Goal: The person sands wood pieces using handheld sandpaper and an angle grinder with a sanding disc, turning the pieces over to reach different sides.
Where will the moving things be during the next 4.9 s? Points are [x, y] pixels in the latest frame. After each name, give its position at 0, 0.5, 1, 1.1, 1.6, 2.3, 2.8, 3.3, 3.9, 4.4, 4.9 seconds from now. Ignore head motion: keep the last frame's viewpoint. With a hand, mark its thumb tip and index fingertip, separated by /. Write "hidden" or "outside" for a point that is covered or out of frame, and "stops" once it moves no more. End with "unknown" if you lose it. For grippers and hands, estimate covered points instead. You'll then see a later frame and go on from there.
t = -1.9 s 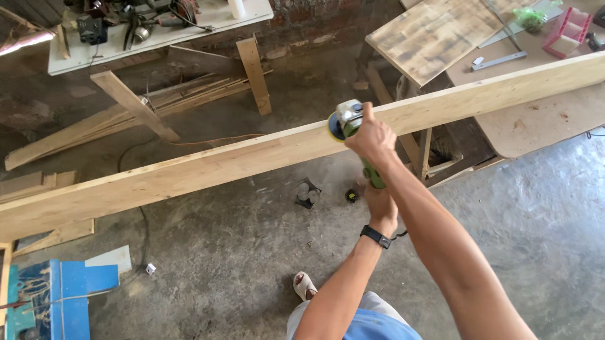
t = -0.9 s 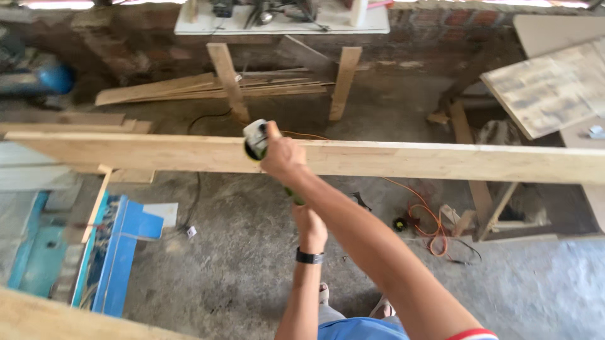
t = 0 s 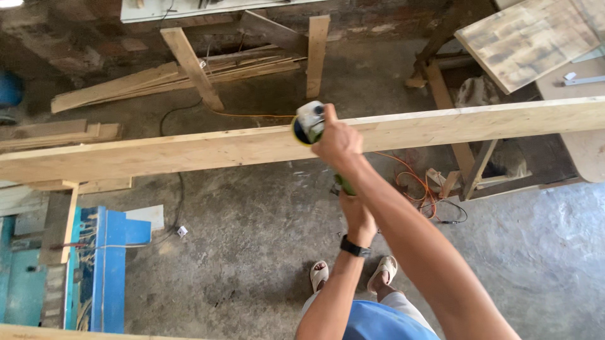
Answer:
green angle grinder with sanding disc: [328, 149] [403, 149] [394, 149] [362, 151] [224, 165] [285, 154] [366, 150] [455, 146] [319, 154] [194, 172] [233, 162]
left hand: [373, 180]/[357, 174] [436, 182]/[430, 170] [425, 195]/[417, 178] [398, 193]/[389, 177] [281, 188]/[278, 182] [327, 186]/[318, 181] [396, 190]/[391, 183] [483, 177]/[475, 168] [363, 191]/[351, 179] [247, 190]/[242, 183] [283, 187]/[277, 178]
right hand: [318, 147]/[325, 116] [390, 144]/[410, 113] [381, 143]/[406, 109] [350, 146]/[368, 112] [216, 164]/[212, 131] [277, 151]/[281, 117] [365, 143]/[379, 114] [444, 139]/[472, 106] [307, 148]/[313, 114] [168, 173]/[168, 131] [211, 159]/[214, 122]

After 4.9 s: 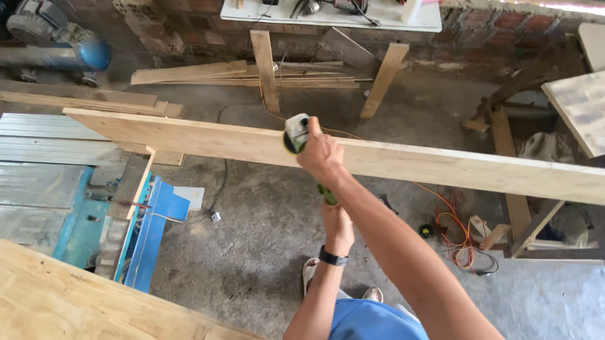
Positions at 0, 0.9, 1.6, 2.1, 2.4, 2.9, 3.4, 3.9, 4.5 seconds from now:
green angle grinder with sanding disc: [312, 162] [452, 183] [544, 198] [570, 201] [586, 205] outside [578, 204] [405, 174] [294, 158]
left hand: [348, 198]/[341, 188] [472, 227]/[462, 216] [568, 247]/[545, 234] [591, 252]/[574, 239] outside/[588, 239] outside outside/[598, 238] [435, 214]/[423, 205] [334, 184]/[324, 178]
right hand: [301, 156]/[312, 123] [456, 172]/[476, 151] [547, 189]/[575, 167] [576, 191]/[604, 169] [593, 191]/outside outside [562, 187]/[602, 165] [396, 165]/[414, 136] [282, 154]/[291, 118]

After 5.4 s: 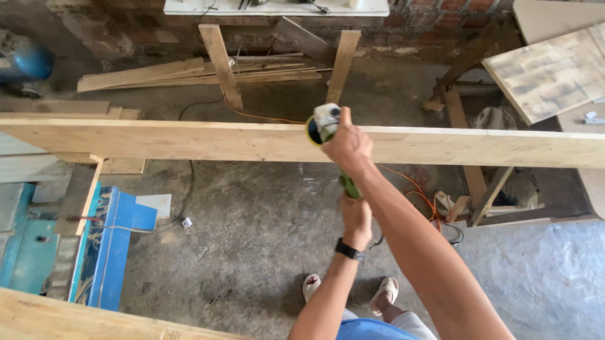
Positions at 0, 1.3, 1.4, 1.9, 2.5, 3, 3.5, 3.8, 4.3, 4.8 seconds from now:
green angle grinder with sanding disc: [338, 154] [450, 125] [392, 108] [112, 103] [24, 127] [51, 129] [91, 139] [125, 143] [205, 145] [275, 155]
left hand: [370, 190]/[363, 182] [478, 168]/[456, 151] [427, 148]/[410, 136] [168, 124]/[159, 121] [72, 128]/[78, 131] [113, 137]/[115, 138] [140, 150]/[139, 147] [175, 164]/[168, 157] [248, 175]/[242, 168] [308, 194]/[306, 183]
right hand: [327, 146]/[341, 116] [429, 111]/[467, 76] [373, 101]/[404, 63] [84, 100]/[88, 64] outside [12, 123]/[4, 91] [68, 134]/[65, 99] [103, 137]/[102, 103] [185, 137]/[192, 105] [260, 147]/[272, 117]

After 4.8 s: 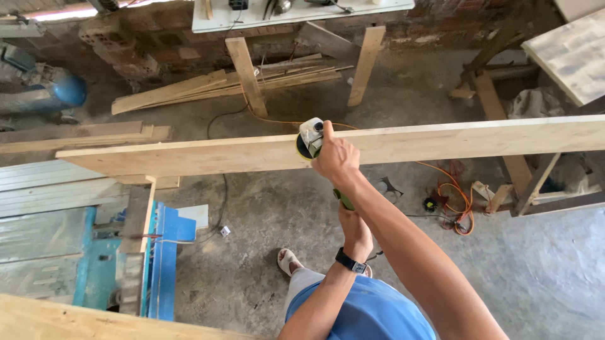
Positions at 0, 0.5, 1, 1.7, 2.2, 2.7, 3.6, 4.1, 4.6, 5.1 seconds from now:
green angle grinder with sanding disc: [328, 166] [386, 165] [442, 163] [496, 160] [396, 159] [466, 155] outside [468, 151] [341, 163] [396, 155]
left hand: [363, 202]/[358, 191] [416, 206]/[410, 193] [473, 204]/[467, 190] [539, 212]/[525, 184] [426, 195]/[418, 184] [496, 192]/[488, 183] outside [501, 192]/[486, 183] [389, 190]/[377, 180] [424, 187]/[414, 180]
right hand: [316, 161]/[325, 130] [384, 155]/[392, 130] [438, 153]/[452, 127] [479, 152]/[508, 118] [394, 153]/[404, 122] [462, 146]/[477, 117] [589, 139]/outside [458, 143]/[477, 114] [339, 157]/[340, 129] [396, 148]/[406, 122]

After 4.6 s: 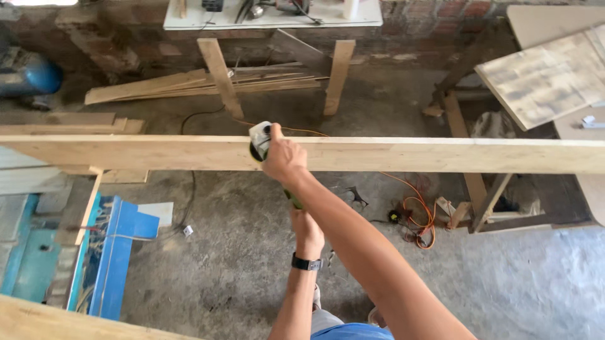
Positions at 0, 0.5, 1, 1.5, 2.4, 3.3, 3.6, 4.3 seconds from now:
green angle grinder with sanding disc: [278, 167] [336, 164] [423, 165] [532, 171] [287, 164] [392, 168] [442, 171] [527, 168]
left hand: [326, 198]/[319, 187] [364, 197]/[358, 190] [447, 203]/[436, 194] [548, 215]/[545, 205] [325, 197]/[319, 190] [409, 207]/[403, 199] [453, 212]/[443, 205] [530, 228]/[531, 226]
right hand: [272, 160]/[276, 133] [329, 156]/[341, 131] [423, 156]/[440, 130] [523, 157]/[561, 134] [280, 159]/[286, 125] [392, 159]/[406, 136] [458, 166]/[471, 142] [549, 160]/[567, 134]

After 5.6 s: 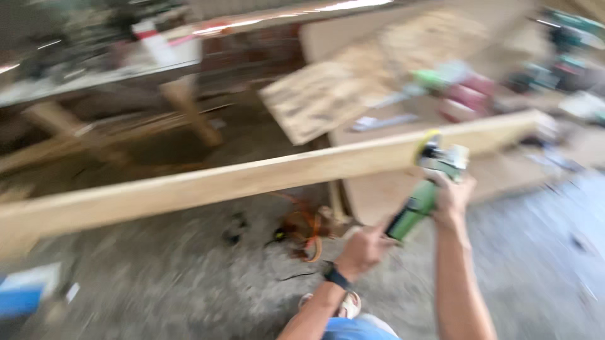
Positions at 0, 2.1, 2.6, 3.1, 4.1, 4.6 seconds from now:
green angle grinder with sanding disc: [425, 194] [538, 142] [537, 145] stops
left hand: [397, 245]/[398, 227] [492, 179]/[486, 160] [491, 182]/[487, 160] [491, 187]/[484, 160] [462, 147]/[453, 131] [423, 153]/[411, 119]

